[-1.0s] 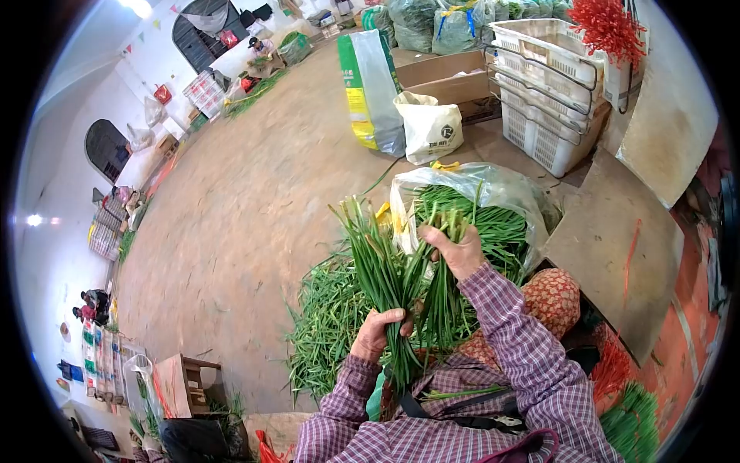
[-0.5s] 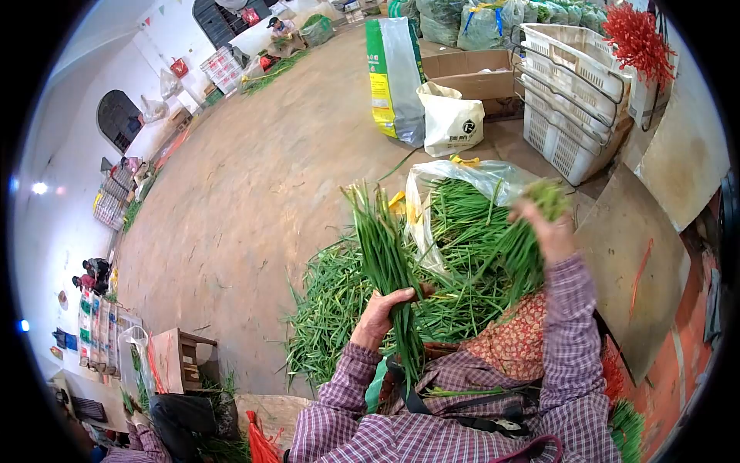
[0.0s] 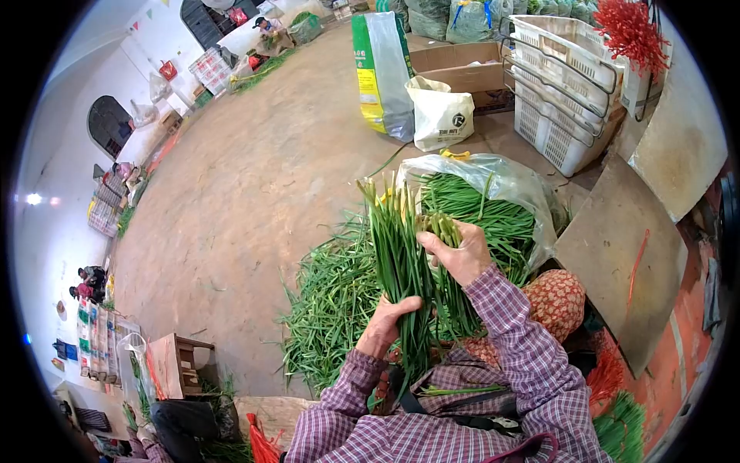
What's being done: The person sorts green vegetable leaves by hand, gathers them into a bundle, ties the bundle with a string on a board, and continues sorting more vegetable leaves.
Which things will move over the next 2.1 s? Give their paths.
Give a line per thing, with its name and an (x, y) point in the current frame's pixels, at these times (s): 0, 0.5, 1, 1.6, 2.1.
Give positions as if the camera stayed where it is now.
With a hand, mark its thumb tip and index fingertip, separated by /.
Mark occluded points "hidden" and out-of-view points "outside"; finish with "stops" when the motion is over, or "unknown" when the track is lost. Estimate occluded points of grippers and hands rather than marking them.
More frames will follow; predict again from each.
bunch of green leaves with ragged tips: (402, 269) (381, 267) (382, 265) (349, 268) (385, 270)
bunch of green leaves with aligned stems: (449, 275) (487, 242) (439, 270) (512, 232) (453, 274)
left hand: (418, 298)/(422, 282) (396, 284)/(401, 278) (400, 285)/(399, 277) (367, 291)/(368, 282) (399, 303)/(399, 291)
right hand: (421, 236)/(425, 231) (495, 191)/(495, 197) (420, 236)/(431, 230) (493, 194)/(494, 190) (430, 233)/(425, 216)

